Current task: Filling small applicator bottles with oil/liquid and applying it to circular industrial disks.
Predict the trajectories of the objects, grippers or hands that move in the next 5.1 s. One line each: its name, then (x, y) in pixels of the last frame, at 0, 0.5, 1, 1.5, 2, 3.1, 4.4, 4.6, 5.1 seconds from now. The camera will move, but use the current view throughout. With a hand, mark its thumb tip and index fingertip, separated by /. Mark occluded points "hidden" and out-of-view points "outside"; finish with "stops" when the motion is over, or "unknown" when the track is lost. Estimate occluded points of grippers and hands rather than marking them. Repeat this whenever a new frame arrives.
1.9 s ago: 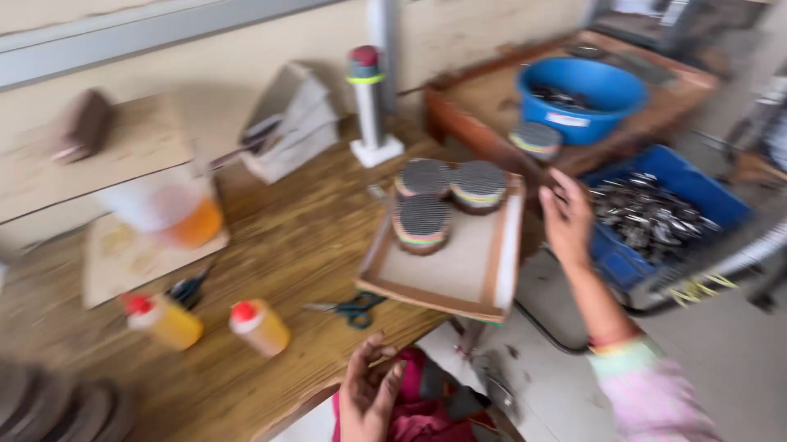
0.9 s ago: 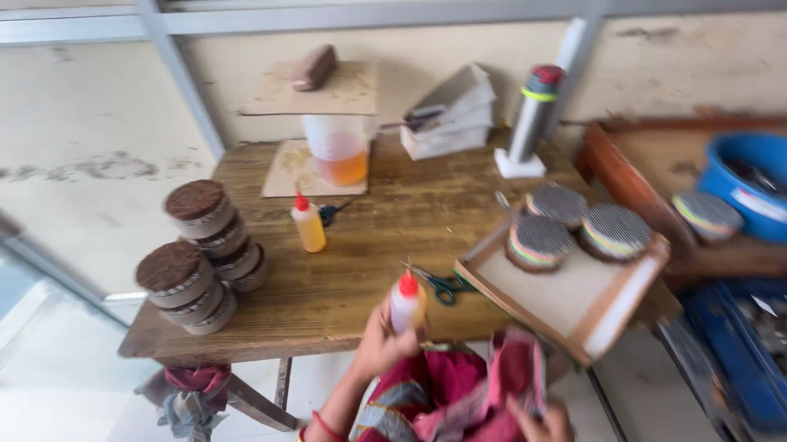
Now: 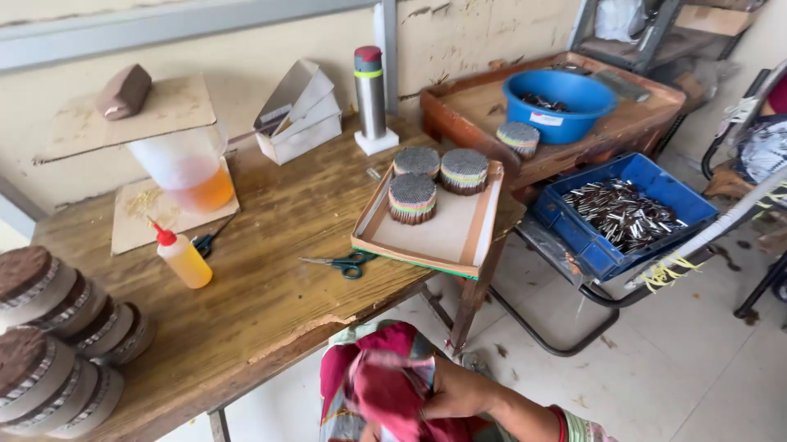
red-capped squeeze bottle of amber liquid: hidden hidden hidden (324, 362) (318, 364) (314, 429) (308, 417) (323, 422) outside
dark pink cloth rag: (389, 393) (386, 365) (413, 346) (462, 289) (465, 280) (438, 361) (440, 345) stops
round banded bundle of metal ferrules with bristles: (412, 195) (412, 195) (412, 195) (412, 195) (411, 181) (378, 430) (369, 405) (374, 401) (365, 410)
right hand: (398, 411)/(388, 369) (398, 379)/(391, 357) (415, 358)/(409, 342) (485, 246)/(482, 224) (408, 198)/(432, 163) (401, 393)/(391, 372) (382, 437)/(379, 362) (387, 417)/(369, 355) (381, 428)/(361, 367)

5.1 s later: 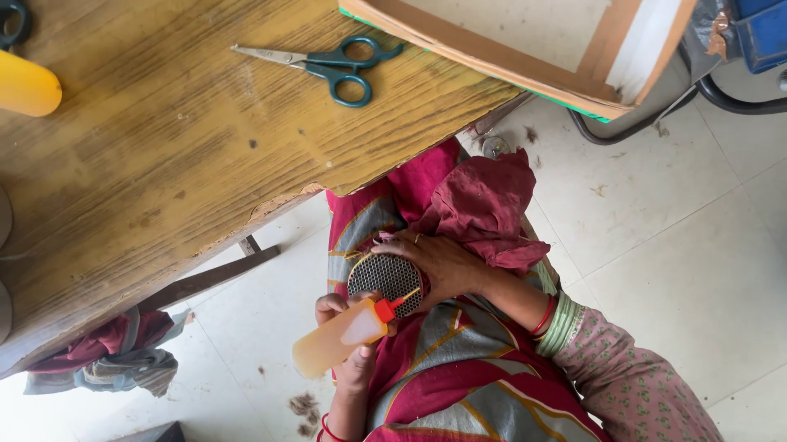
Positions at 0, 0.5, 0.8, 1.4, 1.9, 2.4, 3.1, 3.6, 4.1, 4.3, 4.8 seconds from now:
red-capped squeeze bottle of amber liquid: (343, 336) (382, 358) (396, 364) (393, 364) (394, 363) (396, 368) (399, 369) (397, 370) (397, 375) stops
left hand: (362, 351)/(346, 303) (415, 341)/(392, 316) (427, 345)/(401, 306) (424, 335)/(406, 322) (426, 335)/(406, 322) (427, 339)/(407, 324) (431, 342)/(407, 326) (430, 345)/(406, 329) (430, 350)/(405, 327) stops

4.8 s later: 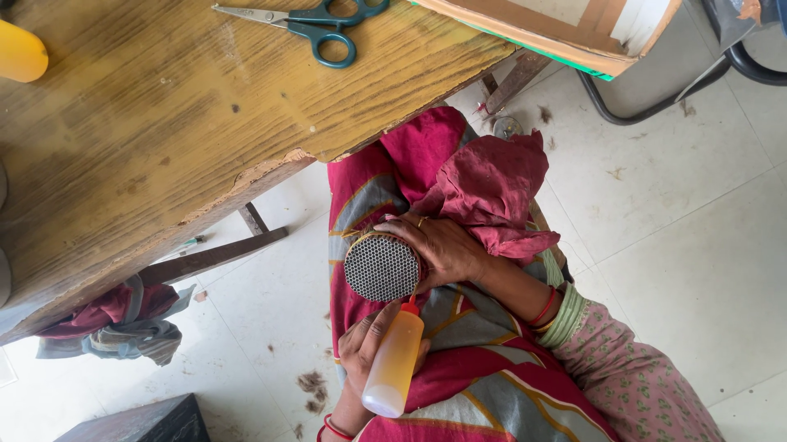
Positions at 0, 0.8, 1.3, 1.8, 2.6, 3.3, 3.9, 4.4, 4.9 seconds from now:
red-capped squeeze bottle of amber liquid: (393, 361) (391, 344) (391, 345) (390, 351) (391, 352) (391, 357) (391, 360) stops
left hand: (426, 337)/(400, 309) (423, 315)/(404, 303) (426, 319)/(398, 299) (425, 323)/(400, 307) (427, 328)/(398, 308) (426, 333)/(399, 314) (426, 337)/(396, 310) stops

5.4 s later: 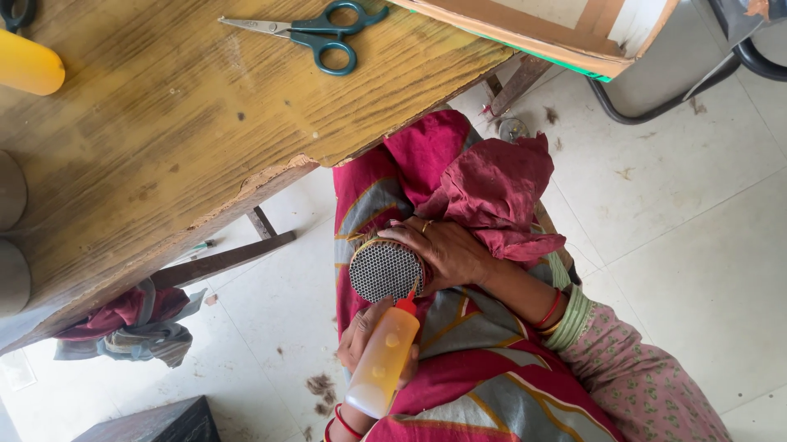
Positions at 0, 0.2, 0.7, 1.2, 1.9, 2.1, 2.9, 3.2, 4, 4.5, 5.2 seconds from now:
red-capped squeeze bottle of amber liquid: (382, 360) (385, 343) (389, 344) (392, 347) (395, 345) (392, 350) (394, 349) (395, 352) (394, 359) stops
left hand: (420, 342)/(393, 307) (414, 319)/(386, 288) (420, 319)/(396, 297) (424, 323)/(399, 303) (424, 320)/(390, 291) (424, 325)/(392, 297) (426, 327)/(387, 294) (426, 330)/(388, 297) (426, 338)/(392, 307) stops

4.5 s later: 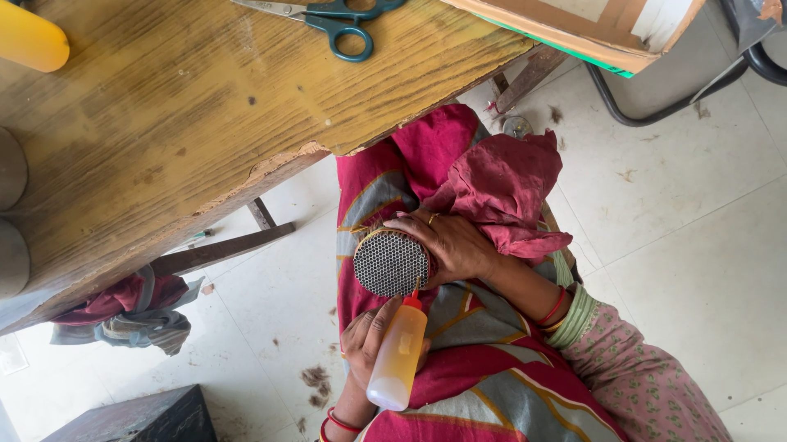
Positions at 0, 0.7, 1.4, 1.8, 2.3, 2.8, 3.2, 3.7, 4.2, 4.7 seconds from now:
red-capped squeeze bottle of amber liquid: (397, 355) (399, 356) (399, 356) (397, 359) (397, 359) (399, 359) (401, 359) (385, 338) (389, 326) (391, 327)
left hand: (429, 336)/(396, 298) (431, 337)/(397, 300) (433, 341)/(400, 301) (431, 342)/(398, 302) (431, 344)/(398, 304) (434, 344)/(400, 302) (436, 344)/(403, 303) (417, 317)/(393, 289) (421, 304)/(395, 279) (419, 305)/(396, 283)

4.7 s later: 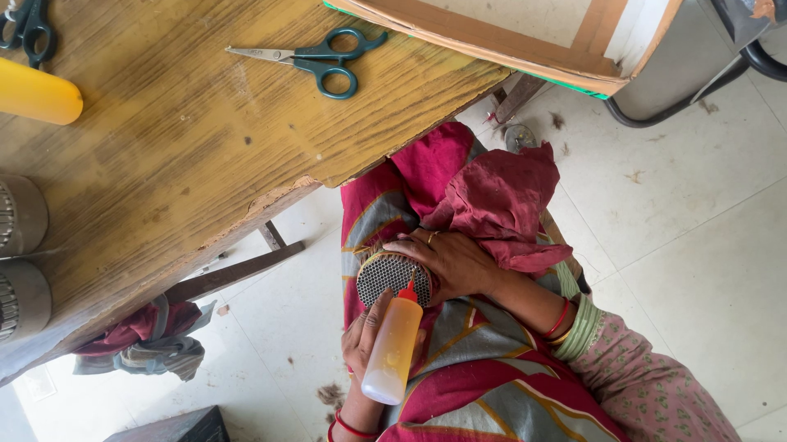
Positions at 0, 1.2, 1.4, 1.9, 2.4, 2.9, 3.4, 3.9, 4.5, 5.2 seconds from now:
red-capped squeeze bottle of amber liquid: (393, 347) (396, 353) (394, 355) (396, 357) (395, 359) (395, 357) (396, 353) (389, 369) (398, 371) (401, 368)
left hand: (421, 323)/(396, 303) (424, 331)/(398, 310) (424, 333)/(398, 311) (425, 334)/(399, 313) (423, 337)/(391, 307) (425, 336)/(400, 315) (426, 331)/(397, 303) (416, 343)/(393, 323) (426, 344)/(397, 319) (428, 345)/(395, 315)

